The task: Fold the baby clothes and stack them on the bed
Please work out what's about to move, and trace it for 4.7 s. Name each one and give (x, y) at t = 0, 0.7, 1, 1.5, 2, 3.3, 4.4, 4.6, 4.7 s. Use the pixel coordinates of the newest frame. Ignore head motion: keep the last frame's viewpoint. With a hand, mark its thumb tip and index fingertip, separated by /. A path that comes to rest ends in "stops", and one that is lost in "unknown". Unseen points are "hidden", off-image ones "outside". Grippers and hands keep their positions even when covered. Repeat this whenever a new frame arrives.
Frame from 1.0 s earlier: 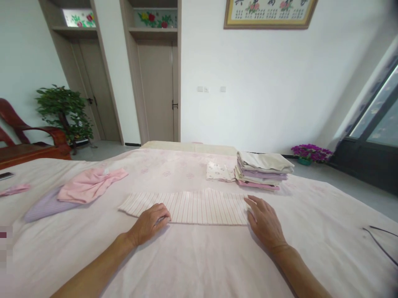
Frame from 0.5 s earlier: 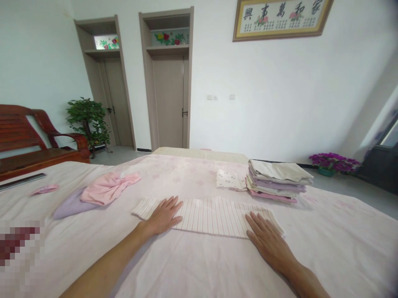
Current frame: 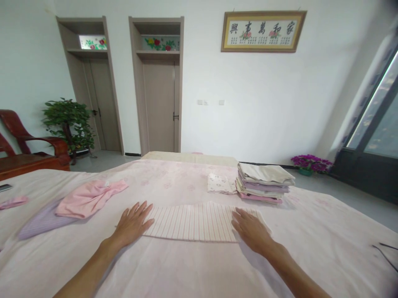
cream striped baby pants: (194, 222) (194, 222) (194, 222) (186, 223) (187, 223) (191, 223) (198, 223) (200, 223) (205, 223)
left hand: (151, 220)/(152, 206) (151, 220)/(151, 206) (148, 216)/(149, 204) (127, 212)/(120, 216) (133, 214)/(125, 214) (134, 212)/(131, 211) (160, 212)/(165, 207) (173, 209)/(177, 203) (183, 215)/(188, 208)
right hand: (233, 224)/(228, 216) (232, 219)/(228, 211) (251, 223)/(247, 213) (254, 220)/(254, 210) (253, 219)/(253, 209) (244, 224)/(240, 218) (240, 223)/(235, 217) (224, 222)/(220, 218) (212, 222)/(209, 218)

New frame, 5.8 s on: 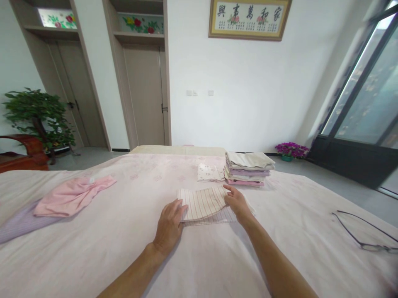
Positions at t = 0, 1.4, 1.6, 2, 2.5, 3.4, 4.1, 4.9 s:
cream striped baby pants: (204, 204) (216, 207) (215, 207) (214, 208) (211, 206) (182, 209) stops
left hand: (176, 220)/(188, 207) (195, 232)/(200, 217) (195, 231)/(201, 219) (177, 205)/(179, 209) (178, 196)/(177, 199) (158, 217)/(158, 219) (157, 219)/(161, 213) (152, 219)/(158, 219)
right hand: (226, 199)/(223, 187) (246, 202)/(241, 192) (237, 202)/(235, 195) (239, 201)/(246, 196) (233, 198)/(237, 204) (217, 217)/(211, 213) (216, 209)/(215, 213) (221, 217)/(214, 217)

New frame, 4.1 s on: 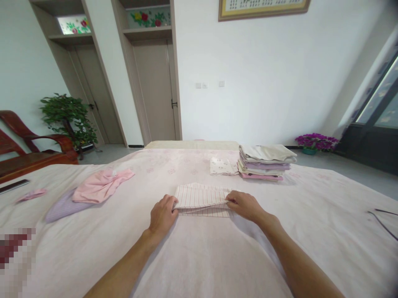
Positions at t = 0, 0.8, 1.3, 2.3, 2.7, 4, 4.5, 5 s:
cream striped baby pants: (202, 199) (202, 200) (206, 199) (205, 201) (205, 201) (217, 201) (228, 195) (230, 194)
left hand: (173, 209)/(177, 204) (169, 209)/(174, 209) (169, 213)/(174, 213) (198, 203)/(197, 191) (174, 197)/(175, 189) (209, 185)/(208, 184) (219, 196)/(218, 187) (231, 210)/(228, 197)
right hand: (231, 202)/(230, 205) (236, 210)/(229, 209) (238, 207)/(228, 210) (219, 207)/(218, 193) (223, 206)/(222, 192) (225, 184)/(212, 187) (230, 198)/(225, 194) unknown

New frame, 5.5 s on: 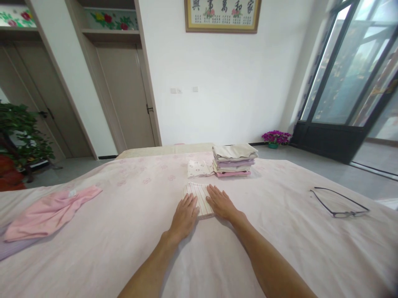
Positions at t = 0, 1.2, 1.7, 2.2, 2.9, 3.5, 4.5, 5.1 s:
cream striped baby pants: (200, 199) (192, 187) (194, 165) (196, 165) stops
pink baby pants with daisies: (51, 212) (51, 212) (51, 212) (51, 212) (51, 212) (51, 212) hidden (132, 218)
left hand: (197, 208)/(196, 198) (162, 213)/(165, 208) (161, 214)/(166, 208) (162, 213)/(167, 207) (162, 213)/(168, 207) (158, 215)/(165, 207) unknown
right hand: (208, 200)/(207, 189) (200, 180)/(204, 172) (199, 158)/(202, 156) unknown

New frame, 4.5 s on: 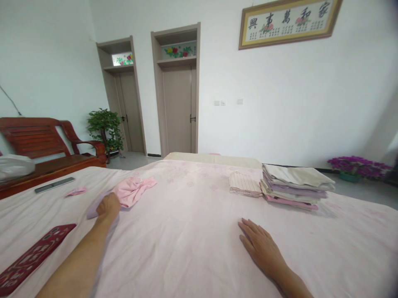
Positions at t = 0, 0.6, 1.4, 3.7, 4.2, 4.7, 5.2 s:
pink baby pants with daisies: hidden (188, 217) (192, 225) (212, 234) (218, 193) (227, 212) (228, 236)
right hand: (242, 237)/(239, 224) (245, 237)/(241, 224) (246, 237)/(239, 232) (244, 225)/(239, 228) (230, 257)/(231, 217) (285, 222)/(281, 206) (301, 241)/(287, 228)

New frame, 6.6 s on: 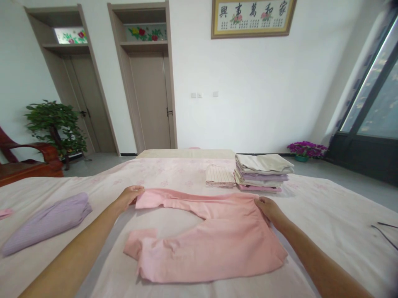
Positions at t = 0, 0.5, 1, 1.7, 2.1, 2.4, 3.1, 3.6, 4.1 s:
left hand: (147, 189)/(144, 189) (146, 184)/(145, 181) (150, 184)/(151, 181) (177, 208)/(183, 199) (143, 237)/(147, 234) (134, 255)/(135, 251) (115, 260)/(112, 259) (157, 248)/(159, 247) (168, 284)/(167, 278)

